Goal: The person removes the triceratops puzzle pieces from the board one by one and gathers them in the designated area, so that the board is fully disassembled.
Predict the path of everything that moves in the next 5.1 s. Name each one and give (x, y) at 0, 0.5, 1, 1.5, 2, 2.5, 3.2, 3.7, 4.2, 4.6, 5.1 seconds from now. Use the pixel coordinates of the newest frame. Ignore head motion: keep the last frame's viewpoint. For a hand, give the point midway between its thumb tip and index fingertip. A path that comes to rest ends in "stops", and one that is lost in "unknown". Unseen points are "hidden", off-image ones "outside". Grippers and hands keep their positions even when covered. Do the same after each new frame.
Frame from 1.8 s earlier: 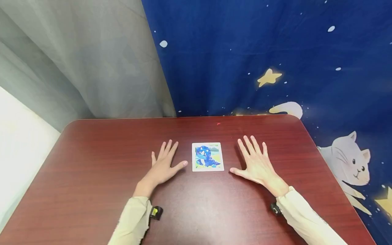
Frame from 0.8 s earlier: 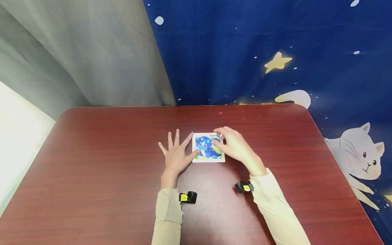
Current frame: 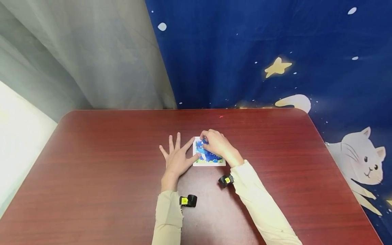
blue and white corner puzzle piece: (200, 144) (200, 144) (200, 144) (200, 144) (200, 144) (200, 144) (200, 145) (200, 144) (216, 134) (230, 140) (230, 141)
right hand: (198, 143) (197, 144) (197, 145) (196, 144) (195, 144) (194, 144) (195, 145) (196, 145) (215, 136) (228, 142) (228, 140)

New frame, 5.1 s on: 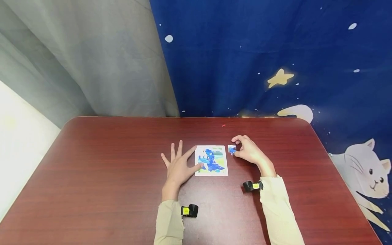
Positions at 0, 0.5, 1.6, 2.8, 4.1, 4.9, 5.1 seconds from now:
right hand: (230, 148) (213, 154) stops

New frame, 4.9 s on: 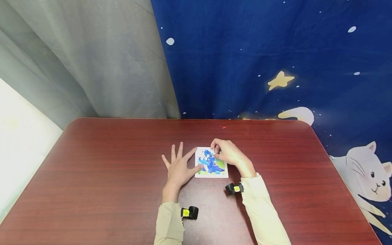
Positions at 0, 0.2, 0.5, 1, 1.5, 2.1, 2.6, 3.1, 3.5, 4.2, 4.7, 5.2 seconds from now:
blue and white edge puzzle piece: (209, 153) (210, 153) (211, 151) (231, 148) (241, 149) (245, 150) stops
right hand: (211, 153) (212, 153) (213, 152) (233, 148) (243, 150) (247, 150) (247, 152) (248, 149) (228, 152) (214, 159) (214, 159) (218, 154)

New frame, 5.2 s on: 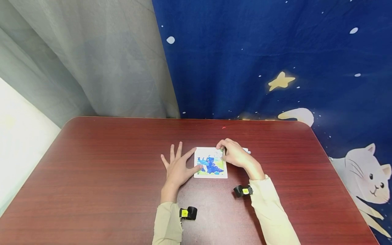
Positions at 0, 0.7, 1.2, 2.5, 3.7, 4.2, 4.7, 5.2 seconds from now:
green and white corner puzzle piece: (219, 153) (219, 154) (220, 154) (247, 147) (255, 153) stops
right hand: (217, 154) (217, 154) (218, 154) (246, 148) (255, 153) (255, 141) (216, 151) (202, 164)

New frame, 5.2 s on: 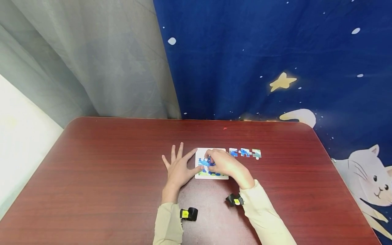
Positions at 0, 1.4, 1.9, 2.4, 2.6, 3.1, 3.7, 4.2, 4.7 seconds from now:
light blue edge puzzle piece: (203, 163) (203, 163) (203, 162) (204, 160) (212, 153) (237, 162) stops
right hand: (203, 165) (203, 164) (203, 161) (204, 158) (213, 153) (239, 161) stops

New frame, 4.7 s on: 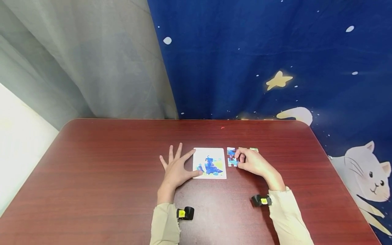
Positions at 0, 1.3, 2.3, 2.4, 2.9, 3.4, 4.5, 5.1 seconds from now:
dark blue puzzle piece with tabs: (209, 162) (209, 162) (208, 161) (209, 161) (209, 161) (208, 161) (243, 152) (245, 162)
right hand: (235, 162) (207, 164) (207, 164) (207, 164) (207, 164) (207, 162) (243, 154) (245, 163)

